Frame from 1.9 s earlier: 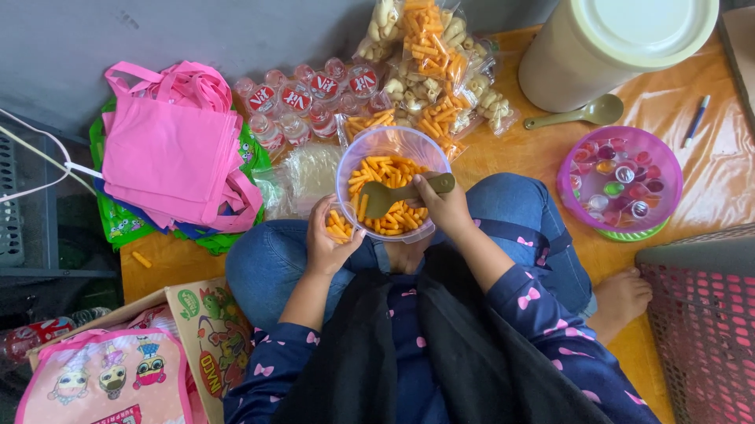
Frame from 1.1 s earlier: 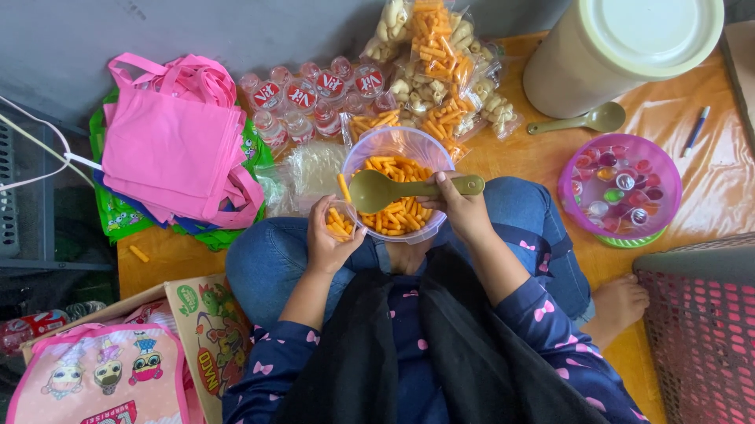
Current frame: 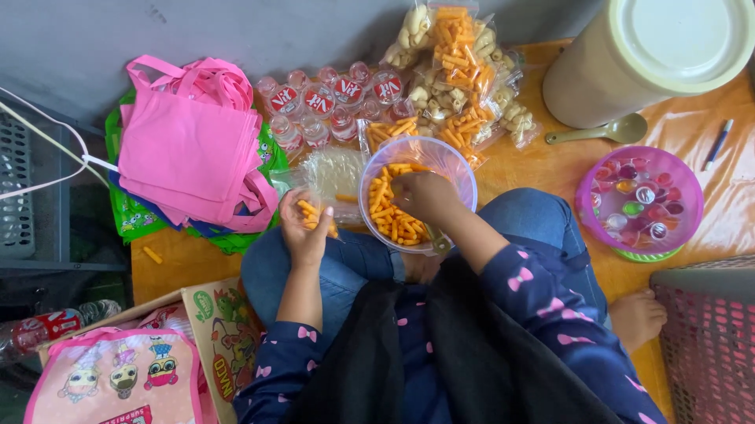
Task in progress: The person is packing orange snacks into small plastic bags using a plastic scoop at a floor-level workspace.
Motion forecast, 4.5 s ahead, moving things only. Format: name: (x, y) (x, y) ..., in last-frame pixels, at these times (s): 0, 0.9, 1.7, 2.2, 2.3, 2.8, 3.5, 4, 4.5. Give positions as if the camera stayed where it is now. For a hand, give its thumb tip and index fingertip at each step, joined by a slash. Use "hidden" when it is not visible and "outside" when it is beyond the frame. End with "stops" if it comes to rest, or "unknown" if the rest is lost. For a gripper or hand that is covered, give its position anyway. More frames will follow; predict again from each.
olive green plastic scoop: (427, 224) (406, 181) (406, 181) (406, 181) (428, 209) (433, 180) (452, 212) (460, 200) (436, 225)
small clear plastic bag of orange snacks: (315, 216) (302, 215) (269, 226) (354, 230) (360, 236) (357, 240) (356, 234) (367, 239) (366, 240)
left hand: (333, 210)/(292, 192) (317, 208)/(281, 192) (302, 225)/(255, 199) (374, 224)/(350, 199) (350, 217)/(348, 208) (368, 236)/(338, 202) (378, 239)/(344, 208) (394, 248)/(362, 212) (391, 244)/(359, 212)
right hand: (395, 201)/(392, 187) (353, 203)/(348, 194) (293, 168)/(291, 165) (419, 218)/(395, 205) (449, 220)/(421, 210) (434, 195)/(423, 187) (466, 198)/(457, 199) (500, 182)/(482, 187) (457, 243)/(448, 233)

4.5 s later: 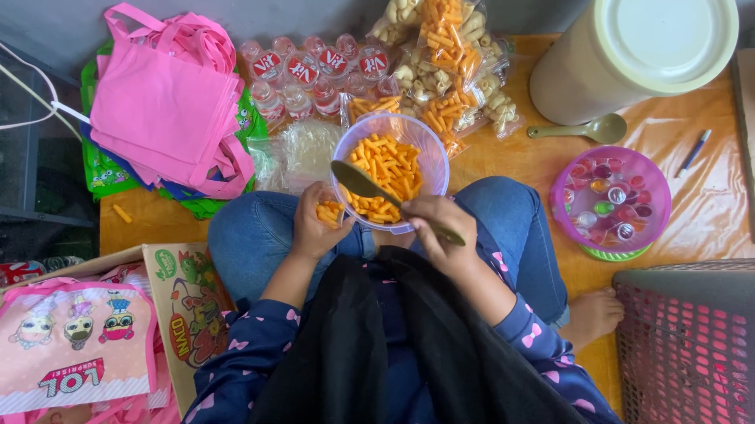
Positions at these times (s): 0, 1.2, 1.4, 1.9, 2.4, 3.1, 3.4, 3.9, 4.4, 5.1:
olive green plastic scoop: (389, 198) (389, 186) (396, 184) (400, 187) (387, 184) (414, 185) (414, 177) (377, 189) (378, 206) (406, 176)
left hand: (354, 219)/(324, 184) (347, 212)/(320, 180) (347, 212)/(321, 180) (351, 214)/(320, 179) (315, 192)/(315, 181) (347, 211)/(318, 176) (353, 217)/(321, 177) (353, 215)/(320, 178) stops
right hand: (407, 217)/(399, 207) (412, 185)/(406, 181) (427, 180)/(416, 178) (431, 192)/(423, 191) (396, 191)/(392, 187) (446, 171)/(435, 175) (452, 169)/(439, 175) (395, 199)/(387, 199) (380, 208)/(379, 203) (440, 168)/(430, 171)

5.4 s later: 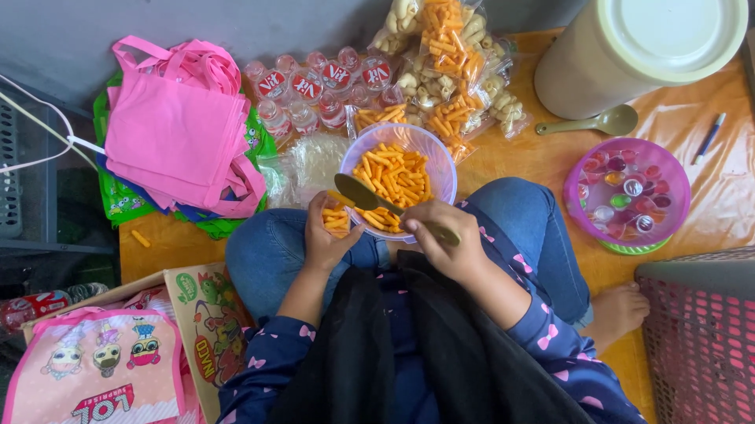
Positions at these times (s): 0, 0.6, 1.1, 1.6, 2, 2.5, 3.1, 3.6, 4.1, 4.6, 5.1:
olive green plastic scoop: (389, 206) (401, 198) (394, 207) (401, 201) (402, 200) (407, 187) (395, 216) (403, 162) (412, 178) (445, 187) (437, 184)
left hand: (362, 228)/(327, 194) (343, 209)/(341, 199) (363, 225)/(330, 203) (338, 207)/(334, 195) (351, 217)/(324, 188) (362, 226)/(332, 195) (362, 231)/(331, 195) (348, 213)/(348, 201) (352, 218)/(317, 200) (343, 213)/(331, 192) (362, 227)/(332, 192)
right hand: (403, 219)/(396, 215) (413, 215)/(406, 209) (395, 202)/(393, 202) (407, 197)/(402, 195) (419, 185)/(412, 186) (439, 173)/(428, 178) (409, 215)/(402, 216) (408, 181)/(401, 175) (406, 172)/(405, 175) (476, 171)/(463, 178) (479, 173)/(465, 178)

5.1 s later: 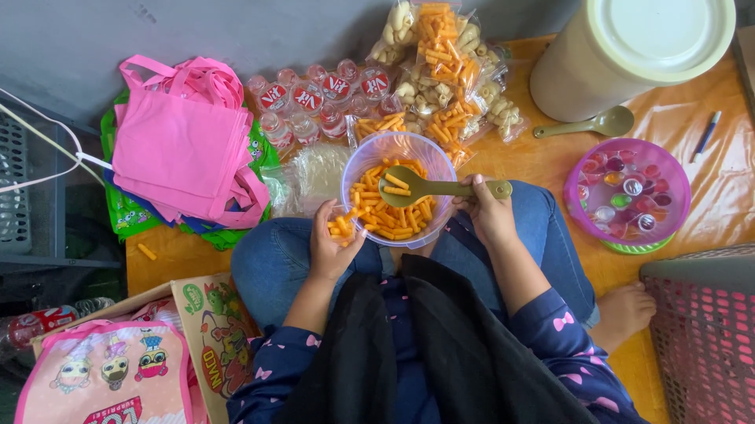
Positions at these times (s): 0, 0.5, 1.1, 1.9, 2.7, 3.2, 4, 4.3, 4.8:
olive green plastic scoop: (436, 188) (417, 198) (387, 214) (407, 206) (408, 209) (413, 204) (406, 206) (404, 212) (417, 207)
right hand: (477, 176)/(464, 181) (445, 191)/(437, 194) (411, 231)/(402, 232) (407, 218)/(403, 210) (427, 200)/(421, 202) (450, 187)/(438, 192) (415, 201)/(413, 198) (409, 217)/(406, 213) (439, 192)/(431, 196)

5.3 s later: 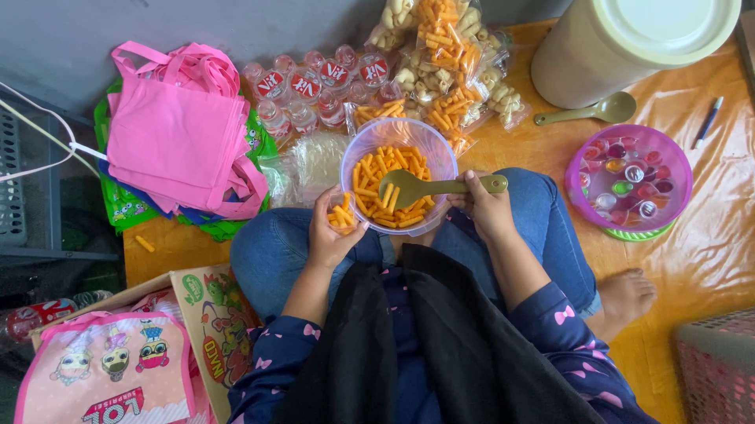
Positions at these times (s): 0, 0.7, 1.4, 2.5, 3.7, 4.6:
olive green plastic scoop: (434, 187) (402, 192) (396, 192) (396, 194) (405, 182) (400, 185)
left hand: (370, 225)/(338, 187) (370, 225)/(336, 186) (358, 214)/(337, 190) (367, 222)/(336, 188) stops
right hand: (470, 171)/(459, 176) (426, 192)/(424, 191) (407, 190)/(402, 189) (400, 193)/(397, 189) (412, 192)/(406, 187) (429, 175)/(418, 173)

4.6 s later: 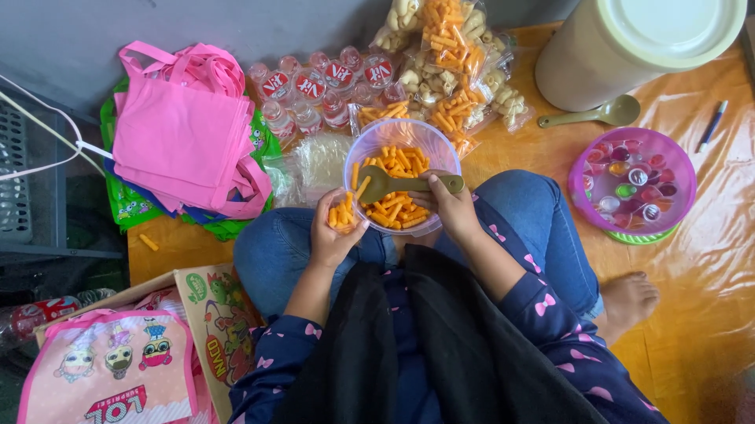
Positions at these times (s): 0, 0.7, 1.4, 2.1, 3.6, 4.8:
olive green plastic scoop: (403, 185) (395, 203) (426, 187) (426, 187) (426, 187) (405, 155)
small clear plastic bag of orange snacks: (343, 214) (343, 216) (352, 219) (388, 226) (410, 258) (350, 249)
left hand: (370, 222)/(341, 187) (369, 225)/(336, 190) (386, 235)/(349, 194) (398, 247)/(383, 191) (408, 237)/(405, 221) (318, 217)/(361, 220)
right hand: (433, 176)/(421, 173) (411, 208)/(409, 203) (389, 240)/(387, 188) (400, 229)/(387, 211) (429, 237)/(408, 220) (413, 144)/(407, 145)

